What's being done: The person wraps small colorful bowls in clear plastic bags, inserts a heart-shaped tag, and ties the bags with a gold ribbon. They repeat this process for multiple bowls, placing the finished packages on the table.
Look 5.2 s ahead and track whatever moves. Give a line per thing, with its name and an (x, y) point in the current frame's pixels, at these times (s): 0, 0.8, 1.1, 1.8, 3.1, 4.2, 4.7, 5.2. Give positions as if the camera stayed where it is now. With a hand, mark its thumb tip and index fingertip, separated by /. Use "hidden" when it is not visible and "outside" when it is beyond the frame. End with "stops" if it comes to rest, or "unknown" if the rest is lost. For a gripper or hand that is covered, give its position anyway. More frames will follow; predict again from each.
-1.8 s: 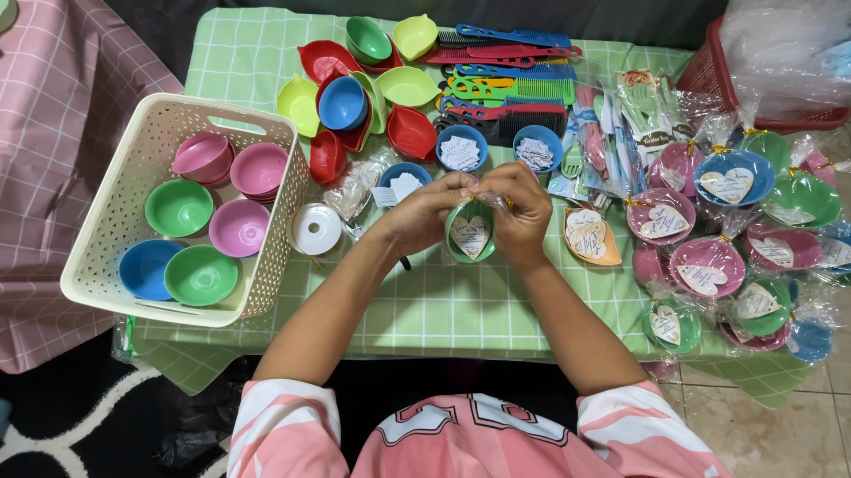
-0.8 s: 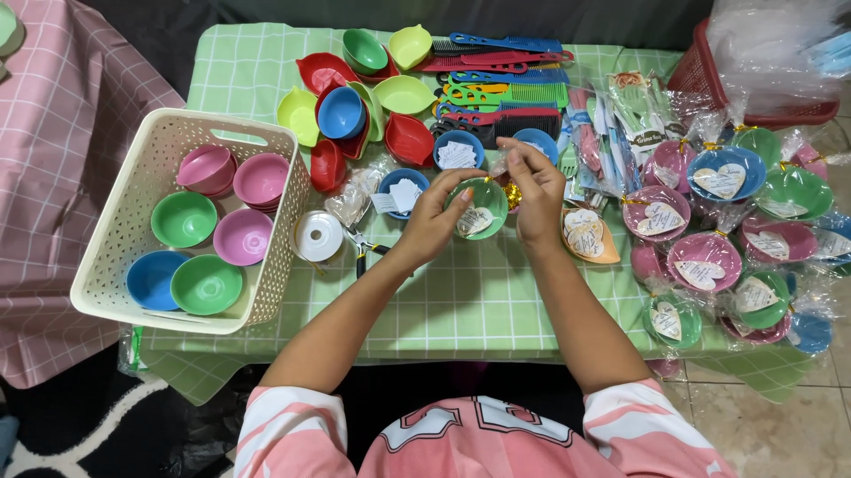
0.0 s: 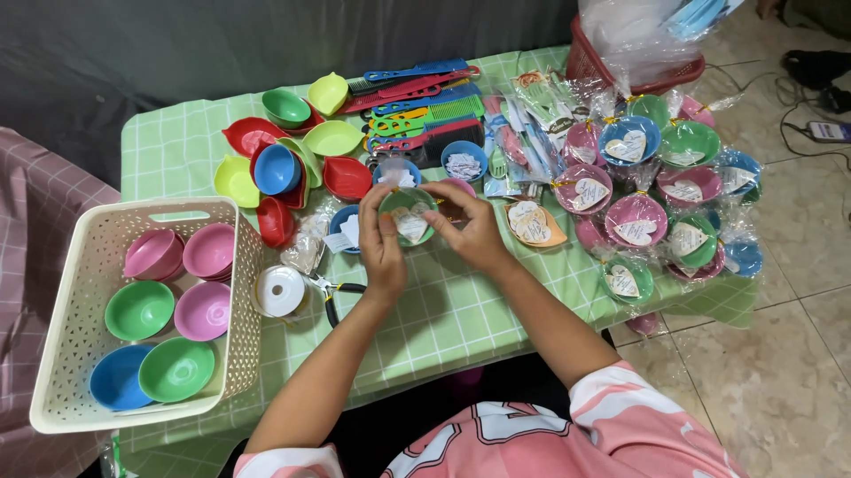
green bowl wrapped in clear bag with heart tag: (407, 218) (695, 192) (675, 184) stops
clear plastic bag: hidden hidden hidden hidden hidden hidden (551, 28) (444, 242)
left hand: (382, 215)/(390, 188) (439, 233)/(440, 211) (436, 233)/(439, 211) (435, 233)/(438, 215) (429, 232)/(436, 221) (422, 226)/(423, 217) (427, 231)/(426, 212) (412, 211)/(407, 195)
right hand: (422, 214)/(420, 186) (728, 200)/(716, 187) (681, 183)/(687, 175) (683, 68)/(663, 70) (644, 73)/(648, 55) unknown

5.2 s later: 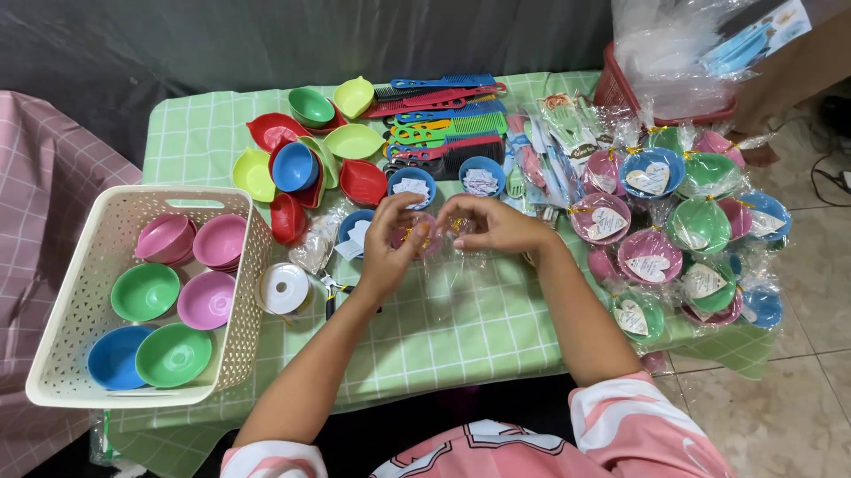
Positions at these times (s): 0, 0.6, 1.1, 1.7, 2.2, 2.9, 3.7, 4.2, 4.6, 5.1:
clear plastic bag: (455, 259) (463, 265) (483, 270) (481, 274) (481, 278) (469, 277) (483, 253) (478, 247) stops
small pink bowl: (207, 300) (207, 300) (207, 300) (211, 297) (192, 293) (431, 189) (442, 190) (449, 192) (456, 198) (455, 197)
left hand: (426, 224)/(423, 207) (440, 234)/(425, 248) (358, 220)/(358, 220) (209, 287)/(187, 288) (156, 296)/(176, 280) (403, 184)/(415, 167) (424, 193)/(423, 174) (432, 199)/(427, 176) (441, 208)/(434, 177) (435, 196)/(436, 188)
right hand: (451, 244)/(438, 222) (459, 228)/(468, 239) (463, 221)/(485, 233) (462, 221)/(476, 232) (459, 228)/(471, 239) (455, 239)/(456, 240) (463, 195)/(462, 168) (471, 185)/(461, 158) (474, 182)/(461, 164) (471, 185)/(467, 169)

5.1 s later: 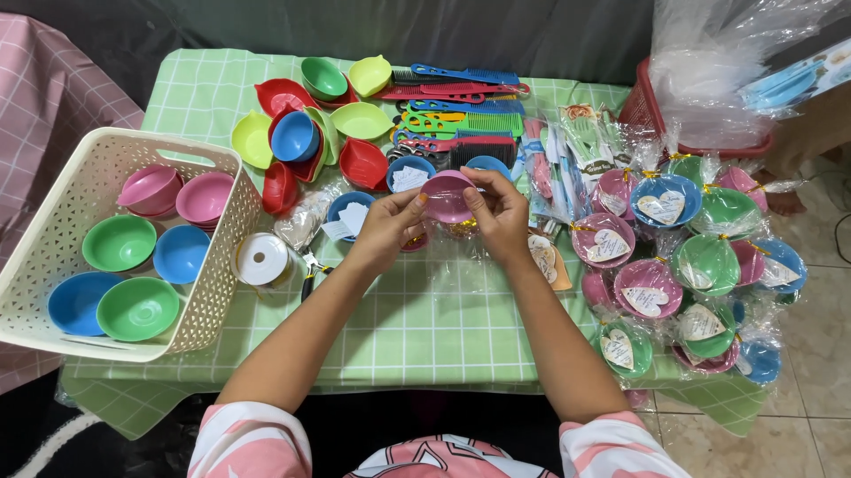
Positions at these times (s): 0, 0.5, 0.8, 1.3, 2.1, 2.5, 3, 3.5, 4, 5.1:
clear plastic bag: (461, 250) (461, 252) (463, 256) (456, 256) (439, 247) (455, 233) (449, 222) (449, 220) (450, 217) (435, 203)
small pink bowl: (448, 197) (457, 216) (457, 225) (452, 230) (445, 228) (454, 224) (443, 221) (440, 218) (439, 217) (427, 204)
heart-shaped paper tag: (543, 259) (543, 259) (543, 259) (543, 259) (543, 259) (543, 259) (543, 259) (543, 259) (529, 255) (467, 179)
left hand: (428, 192)/(432, 184) (439, 207)/(442, 191) (438, 211)/(429, 211) (432, 203)/(424, 204) (436, 206)/(441, 192) (473, 270)/(447, 175) (463, 253)/(443, 178) (463, 250)/(438, 176) (458, 247)/(438, 173) (448, 235)/(422, 163)
right hand: (466, 186)/(464, 169) (472, 184)/(459, 185) (463, 188)/(451, 196) (463, 196)/(451, 199) (463, 182)/(460, 188) (491, 179)/(491, 177) (499, 191)/(501, 182) (527, 276)/(536, 247) (550, 259)/(550, 250) (449, 176)/(463, 167)

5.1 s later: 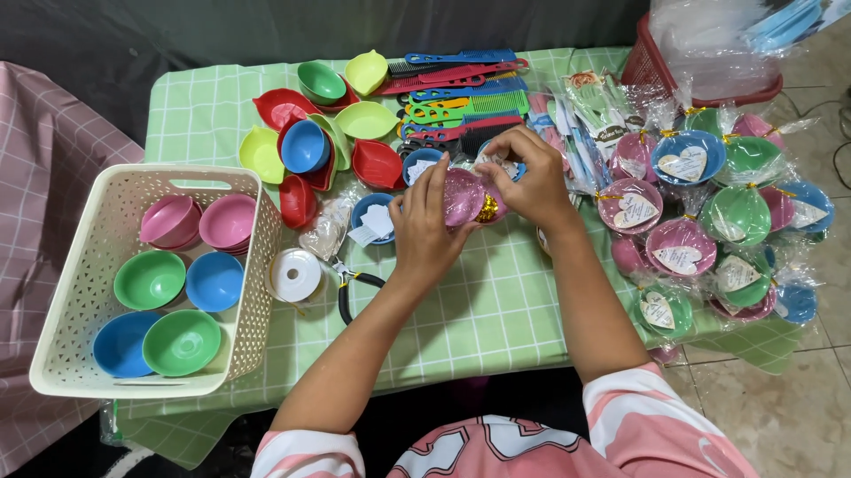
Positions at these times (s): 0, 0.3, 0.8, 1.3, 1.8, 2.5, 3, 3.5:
clear plastic bag: (463, 194) (462, 194) (462, 194) (462, 197) (461, 198) (468, 224) (471, 232) (454, 238)
small pink bowl: (459, 197) (458, 198) (458, 197) (459, 199) (461, 197) (470, 204) (470, 221) (454, 237)
heart-shaped paper tag: (492, 165) (482, 164) (475, 166) (463, 184) (458, 191) (471, 201) (470, 212) (454, 227)
left hand: (477, 224)/(446, 155) (476, 225)/(448, 156) (475, 225)/(448, 156) (475, 221)/(448, 156) (476, 215)/(443, 154) (441, 188)/(440, 148) (440, 184)/(441, 191) (431, 180)/(432, 184)
right hand: (474, 165)/(487, 153) (481, 151)/(478, 149) (469, 163)/(473, 143) (461, 167)/(469, 160) (455, 167)/(462, 163) (467, 168)/(463, 173) (476, 163)/(475, 192) (470, 169)/(469, 202)

